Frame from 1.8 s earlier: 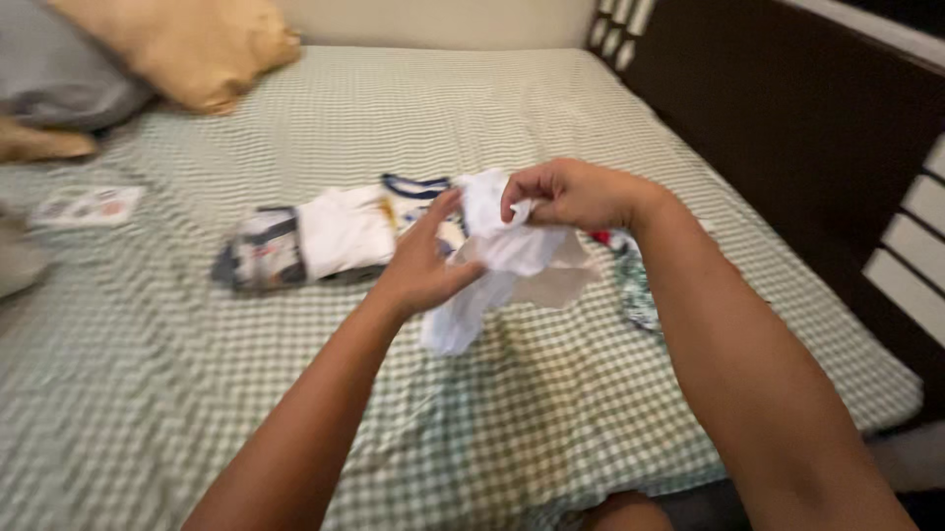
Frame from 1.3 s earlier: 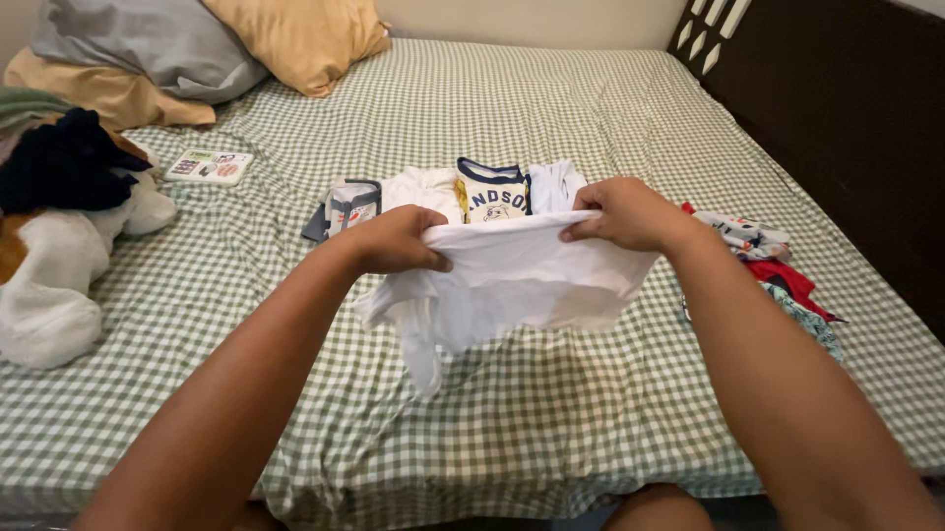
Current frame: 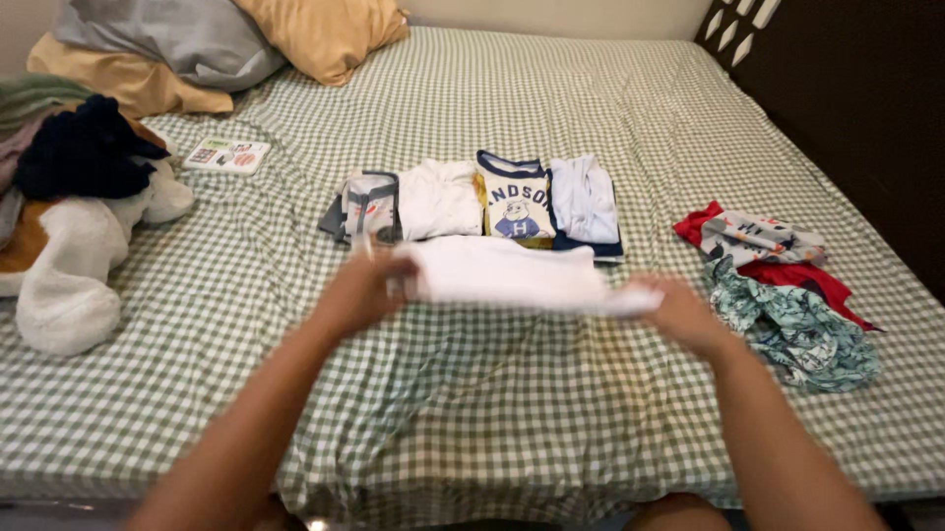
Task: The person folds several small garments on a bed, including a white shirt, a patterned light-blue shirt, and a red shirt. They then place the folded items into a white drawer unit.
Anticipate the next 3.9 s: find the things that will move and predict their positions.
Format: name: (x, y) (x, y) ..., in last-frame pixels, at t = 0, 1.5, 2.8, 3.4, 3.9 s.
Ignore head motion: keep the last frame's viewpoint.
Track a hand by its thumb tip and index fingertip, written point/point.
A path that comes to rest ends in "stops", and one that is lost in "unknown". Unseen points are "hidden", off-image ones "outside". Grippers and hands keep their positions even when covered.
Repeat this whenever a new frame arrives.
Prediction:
white baby shirt: (505, 276) (518, 311) (456, 308) (538, 305) (560, 338)
left hand: (412, 292)/(416, 274) (443, 289)/(429, 272) (416, 310)/(399, 275) (519, 286)/(479, 235) (545, 345)/(522, 295)
right hand: (617, 319)/(614, 308) (585, 316)/(615, 307) (424, 360)/(434, 299) (568, 265)/(539, 264) (572, 344)/(598, 291)

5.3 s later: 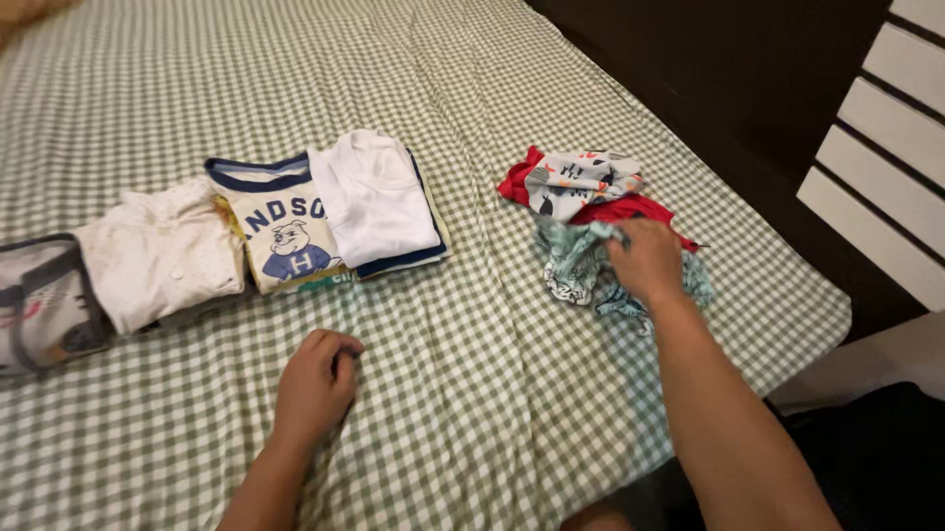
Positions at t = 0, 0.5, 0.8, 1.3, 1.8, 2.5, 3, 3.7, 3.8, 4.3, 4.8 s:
light-blue patterned shirt: (613, 270) (465, 288) (225, 402) outside outside outside (278, 451) (251, 482) (259, 487) (300, 503) (306, 491)
left hand: (347, 352)/(356, 349) (376, 292)/(371, 249) (29, 300)/(87, 289) outside unknown
right hand: (607, 242)/(613, 225) (488, 229)/(485, 208) (352, 321)/(339, 278) outside (202, 111)/(220, 107) (305, 319)/(389, 304) (344, 373)/(357, 351) (286, 469)/(296, 447) (300, 500)/(299, 471) (367, 520)/(380, 502) (350, 507)/(359, 486)

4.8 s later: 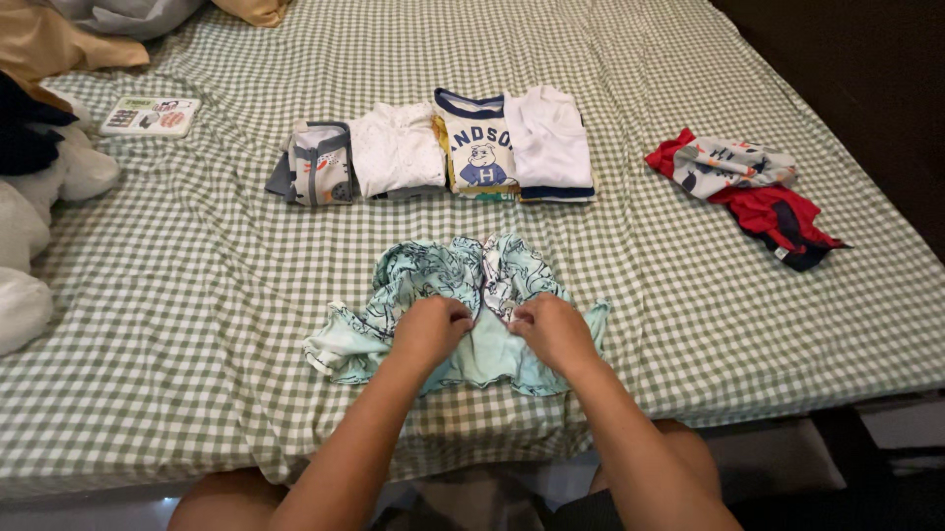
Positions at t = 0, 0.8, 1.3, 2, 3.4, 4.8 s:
left hand: (469, 326)/(468, 320) (476, 331)/(461, 320) (441, 299)/(445, 289) (468, 294)/(454, 282) (458, 311)/(457, 310) (459, 311)/(462, 303)
right hand: (512, 325)/(518, 316) (491, 299)/(496, 300) (523, 282)/(527, 285) (488, 300)/(488, 301) (497, 303)/(495, 302) (495, 311)/(490, 306)

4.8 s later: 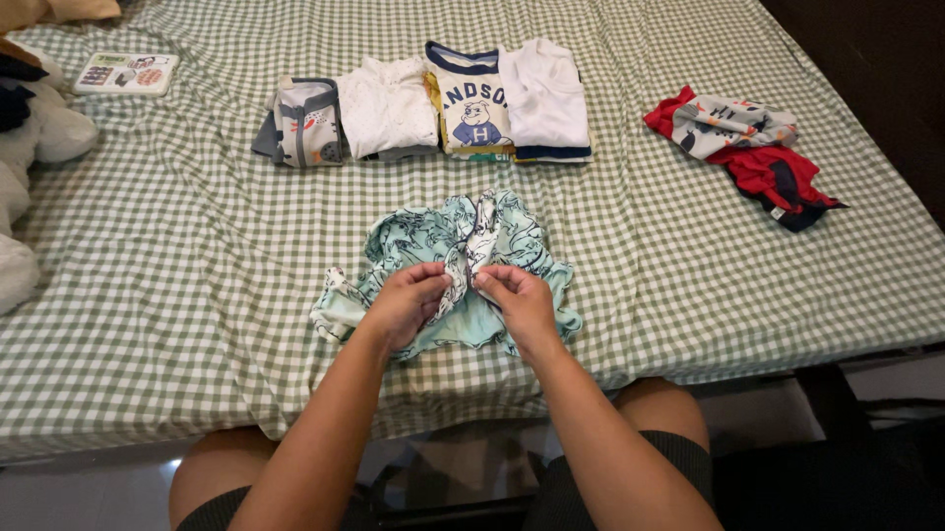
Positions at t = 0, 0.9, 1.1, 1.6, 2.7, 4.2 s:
left hand: (445, 277)/(449, 269) (457, 285)/(456, 281) (460, 282)/(461, 276) (457, 288)/(460, 279) (472, 289)/(466, 279) (467, 281)/(461, 273)
right hand: (482, 277)/(477, 272) (470, 285)/(472, 280) (472, 281)/(472, 278) (472, 281)/(472, 278) (476, 275)/(470, 275) (471, 261)/(466, 273)

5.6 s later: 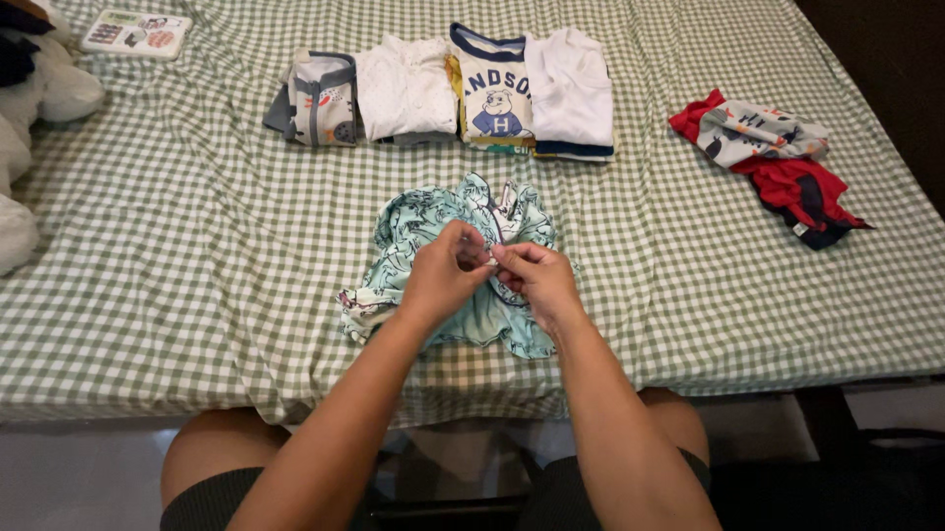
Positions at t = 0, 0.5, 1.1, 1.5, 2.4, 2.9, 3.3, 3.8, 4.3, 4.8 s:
light-blue patterned shirt: (461, 267) (461, 267) (467, 267) (465, 261) (475, 279) (476, 284) (478, 283) (475, 288) stops
left hand: (491, 269)/(476, 245) (486, 269)/(477, 257) (487, 249)/(491, 252) (413, 293)/(421, 282) (455, 371)/(443, 366) (480, 327)/(467, 324) (482, 303)/(476, 305) (493, 303)/(497, 301) (499, 313)/(495, 301) (497, 304)/(496, 291)
right hand: (500, 251)/(499, 259) (491, 251)/(489, 263) (512, 240)/(504, 245) (532, 312)/(534, 292) (528, 383)/(540, 354) (516, 324)/(526, 315) (519, 328)/(526, 322) (513, 308)/(508, 309) (513, 305)/(513, 305) (510, 296)/(506, 294)

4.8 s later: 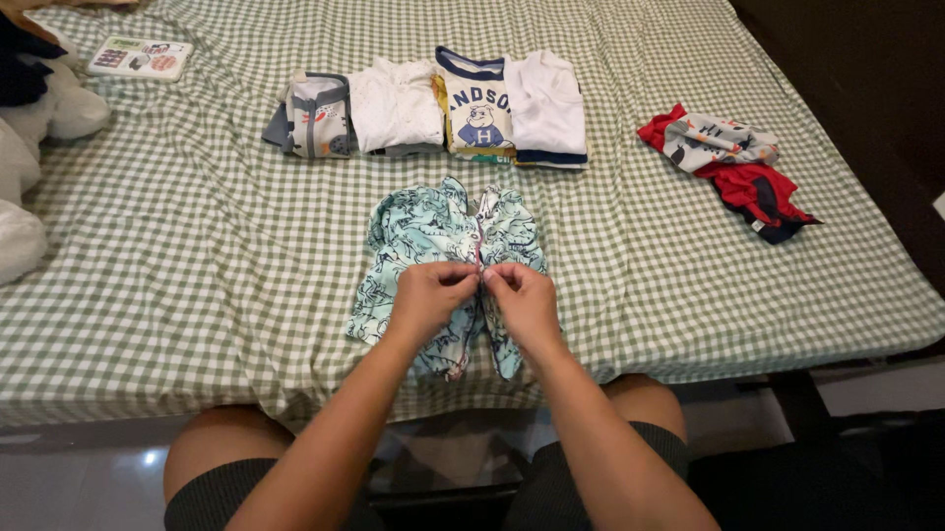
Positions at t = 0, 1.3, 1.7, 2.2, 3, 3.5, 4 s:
light-blue patterned shirt: (455, 268) (452, 263) (453, 263) (455, 264) (451, 260) (457, 271) (473, 106)
left hand: (475, 279)/(474, 269) (472, 286)/(468, 272) (472, 286)/(464, 271) (468, 288)/(464, 275) (466, 284)/(465, 267) (399, 196)/(378, 163) (288, 28)/(273, 16)
right hand: (487, 273)/(484, 272) (483, 277)/(475, 281) (486, 277)/(477, 282) (482, 279)/(478, 286) (482, 275)/(477, 281) (522, 216)/(540, 196) (635, 108)/(651, 97)

